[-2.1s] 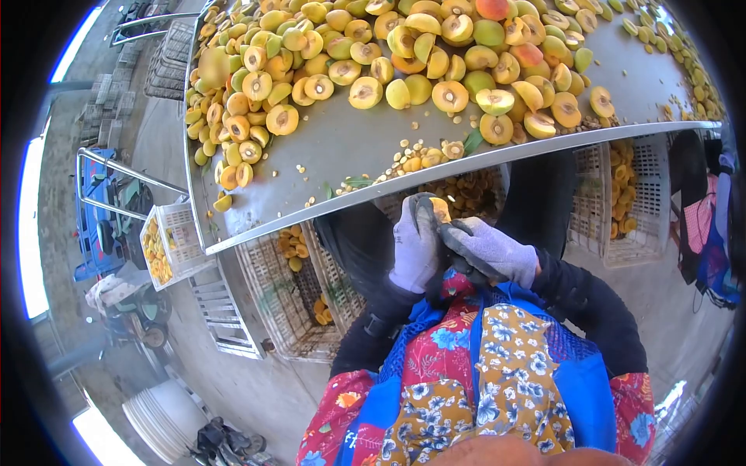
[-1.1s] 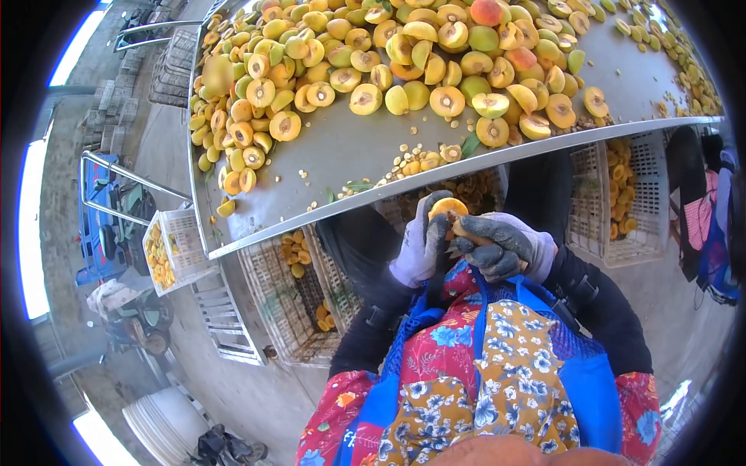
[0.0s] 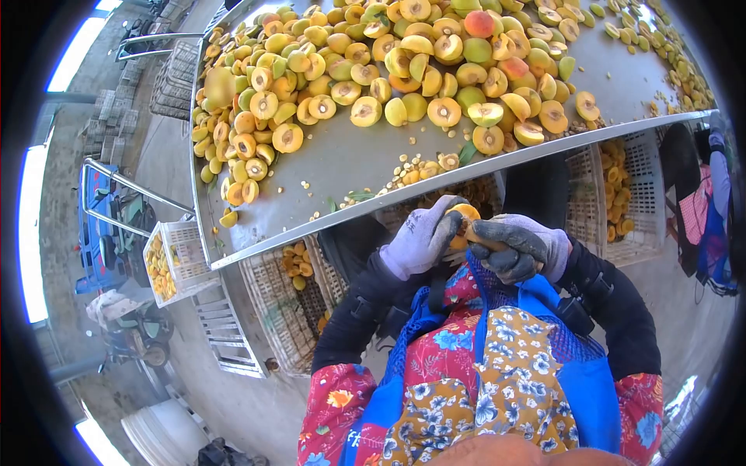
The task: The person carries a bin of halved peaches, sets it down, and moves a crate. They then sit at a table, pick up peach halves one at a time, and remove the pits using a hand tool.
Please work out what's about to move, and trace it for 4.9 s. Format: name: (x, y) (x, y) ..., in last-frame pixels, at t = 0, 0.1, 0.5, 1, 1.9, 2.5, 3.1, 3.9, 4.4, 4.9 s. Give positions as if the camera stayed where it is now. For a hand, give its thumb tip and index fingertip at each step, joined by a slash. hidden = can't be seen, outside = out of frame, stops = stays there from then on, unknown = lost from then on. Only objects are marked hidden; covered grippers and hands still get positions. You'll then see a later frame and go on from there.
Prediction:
wooden-handled pitting tool: (483, 236) (482, 235) (471, 231) (488, 218) (474, 198) (440, 204) (447, 224) (470, 218) (473, 223) (453, 205)
yellow peach half: (366, 112) (366, 112) (366, 112) (366, 112) (370, 109) (420, 201) (432, 209) (411, 215) hidden hidden
yellow peach half: (395, 112) (395, 112) (395, 112) (395, 112) (395, 112) (395, 112) (395, 112) (395, 112) (405, 110) (427, 194)
left hand: (455, 220)/(464, 201) (456, 215)/(467, 199) (451, 199)/(470, 210) (435, 193)/(467, 202) (374, 112)/(348, 104) (388, 184)/(420, 182) (420, 201)/(416, 187) (380, 200)/(409, 200) (416, 123)/(390, 103) (394, 171)/(436, 173)
right hand: (478, 219)/(483, 252) (478, 216)/(483, 249) (467, 223)/(472, 251) (486, 234)/(501, 220) (477, 211)/(483, 200) (445, 222)/(456, 205) (448, 218)/(455, 246) (477, 202)/(469, 231) (475, 232)/(478, 235) (457, 224)/(467, 204)

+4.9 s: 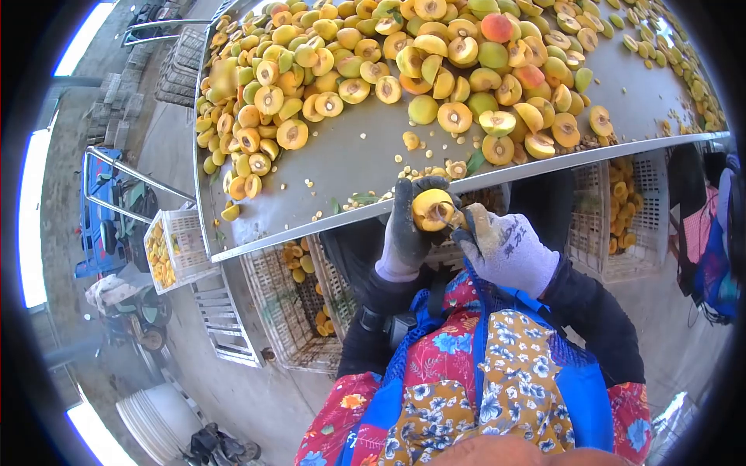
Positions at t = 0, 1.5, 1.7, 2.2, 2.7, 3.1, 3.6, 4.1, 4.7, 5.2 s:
wooden-handled pitting tool: (458, 219) (465, 245) (468, 249) (471, 254) (475, 260) (478, 265) (474, 243) (479, 238) (477, 204) (466, 233)
yellow peach half: (432, 210) (455, 233) (458, 238) (462, 242) (466, 238) (471, 244) (459, 231) hidden hidden hidden
yellow-green peach half: (423, 110) (423, 110) (423, 110) (423, 110) (423, 110) (423, 110) (423, 110) (423, 110) (429, 168) (450, 222)
left hand: (400, 181)/(443, 185) (440, 212)/(456, 219) (452, 216)/(456, 224) (454, 219)/(456, 224) (451, 219)/(468, 221) (450, 230)/(473, 224) (428, 213)/(459, 209) (314, 258)/(289, 254) (414, 158)/(433, 146) (429, 203)/(449, 191)
right hand: (461, 239)/(472, 219) (465, 259)/(464, 257) (466, 259)/(466, 271) (466, 257)/(469, 274) (467, 255)/(471, 277) (484, 252)/(480, 280) (476, 248)/(470, 267) (481, 232)/(473, 247) (480, 222)/(485, 211) (467, 253)/(479, 232)

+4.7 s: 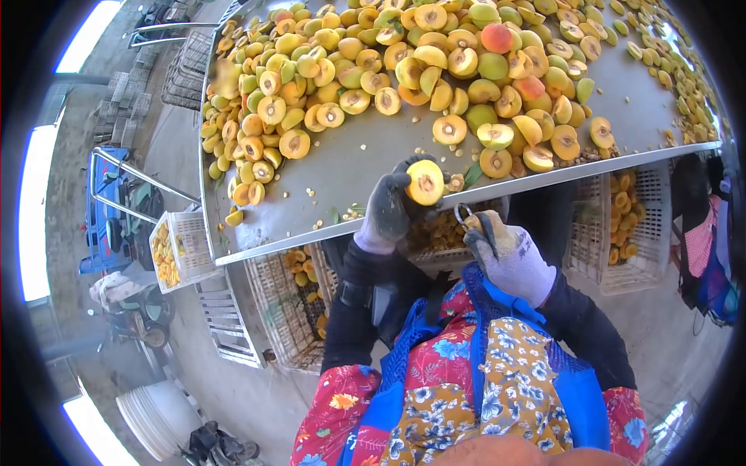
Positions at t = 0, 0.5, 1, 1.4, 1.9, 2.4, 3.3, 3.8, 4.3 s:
wooden-handled pitting tool: (470, 220) (458, 248) (458, 251) (454, 260) (441, 262) (460, 262) (426, 283) (458, 251) (463, 221)
yellow-green peach half: (424, 183) (443, 237) (439, 246) (436, 254) (434, 243) (448, 241) (406, 267) hidden hidden
yellow peach half: (449, 129) (449, 129) (449, 129) (449, 129) (449, 129) (449, 129) (449, 129) (449, 129) (442, 201)
left hand: (409, 174)/(428, 161) (422, 219)/(444, 206) (404, 233)/(444, 226) (407, 234)/(440, 231) (417, 235)/(429, 226) (437, 228)/(451, 224) (387, 268)/(393, 248) (436, 136)/(413, 121) (423, 179)/(445, 179)
right hand: (471, 238)/(478, 227) (459, 268)/(471, 247) (460, 273)/(472, 251) (454, 278)/(467, 259) (444, 264)/(448, 288) (458, 251)/(458, 278) (433, 264)/(427, 294) (459, 246)/(454, 259) (462, 239)/(474, 228)

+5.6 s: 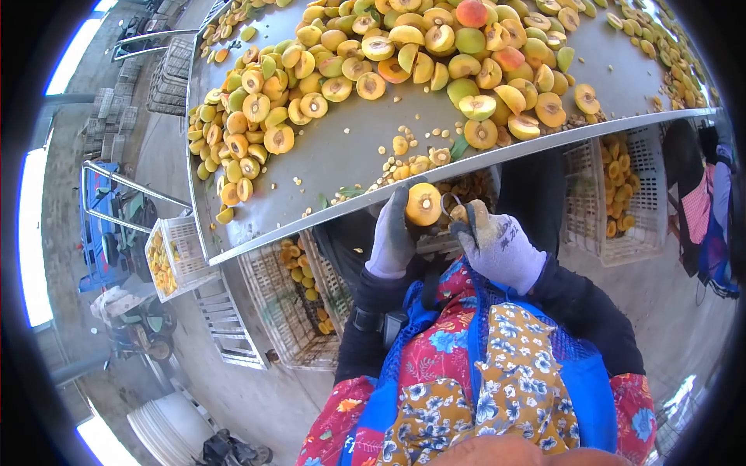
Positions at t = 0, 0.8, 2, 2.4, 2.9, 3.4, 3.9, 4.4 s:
wooden-handled pitting tool: (457, 212) (442, 223) (434, 233) (450, 222) (497, 184) (463, 216) (460, 235) (472, 243)
yellow peach half: (423, 204) (428, 214) (408, 214) hidden hidden hidden hidden hidden
yellow-green peach half: (477, 106) (477, 106) (477, 106) (477, 106) (457, 140) (445, 211) (455, 215) (460, 216)
left hand: (401, 190)/(422, 185) (419, 217)/(419, 195) (387, 204)/(402, 195) (370, 163)/(353, 158) (460, 136)/(460, 126) (425, 186)/(453, 191) (438, 198)/(454, 199) (444, 198)/(463, 200)
right hand: (459, 230)/(466, 217) (442, 236)/(442, 244) (441, 225)/(440, 252) (453, 219)/(447, 230) (501, 201)/(500, 190) (464, 238)/(475, 216) (465, 242)/(465, 255) (473, 225)/(470, 257)

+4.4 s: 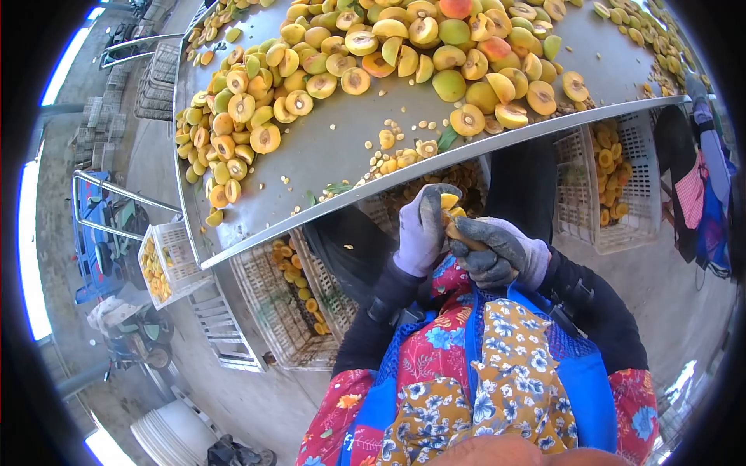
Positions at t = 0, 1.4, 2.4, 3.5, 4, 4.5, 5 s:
wooden-handled pitting tool: (463, 235) (448, 223) (437, 182) (473, 185) (452, 220) (458, 234) (450, 235)
yellow-green peach half: (450, 209) (424, 197) (427, 216) hidden hidden hidden hidden
yellow peach half: (467, 120) (467, 120) (467, 120) (441, 166) (438, 205) (445, 213) (440, 206)
left hand: (433, 191)/(452, 192) (403, 186)/(421, 178) (407, 198)/(427, 192) (427, 148)/(442, 148) (413, 185)/(435, 186) (424, 198)/(450, 194) (415, 188)/(445, 186)
right hand: (463, 217)/(462, 249) (449, 206)/(450, 231) (432, 199)/(436, 170) (474, 201)/(480, 187) (452, 239)/(461, 227) (463, 220)/(462, 250) (453, 219)/(445, 251)

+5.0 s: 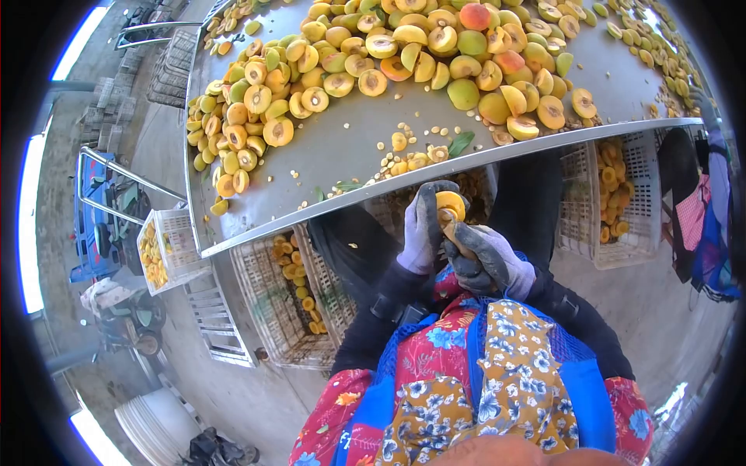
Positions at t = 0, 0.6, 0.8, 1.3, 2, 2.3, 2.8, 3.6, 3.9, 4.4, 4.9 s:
wooden-handled pitting tool: (457, 236) (457, 223) (454, 223) (461, 190) (430, 203) (433, 216) (436, 223) (448, 233) (451, 228) (444, 223) (429, 186)
yellow peach half: (449, 207) (388, 211) (289, 255) hidden hidden hidden hidden hidden hidden hidden hidden
yellow peach half: (372, 82) (372, 82) (372, 82) (377, 81) (410, 200) (417, 208) (427, 207) (439, 209) (386, 214) hidden hidden
yellow peach half: (338, 84) (338, 84) (338, 84) (338, 84) (338, 84) (338, 84) (338, 84) (338, 84) (338, 84) (338, 84) (324, 134)
left hand: (426, 189)/(454, 190) (367, 205)/(384, 193) (296, 249)/(286, 250) (381, 81)/(361, 67) (383, 178)/(416, 183) (400, 189)/(413, 189) (412, 192)/(421, 190) (417, 186)/(445, 191) (352, 194)/(389, 195) (271, 159)/(255, 157) (320, 133)/(312, 124)
right hand: (461, 221)/(450, 251) (458, 214)/(447, 224) (455, 226)/(456, 233) (467, 205)/(468, 198) (438, 222)/(447, 202) (437, 235)/(446, 214) (437, 231)/(437, 246) (453, 219)/(446, 247) (457, 214)/(448, 239) (444, 211)/(439, 233) (433, 201)/(433, 188)

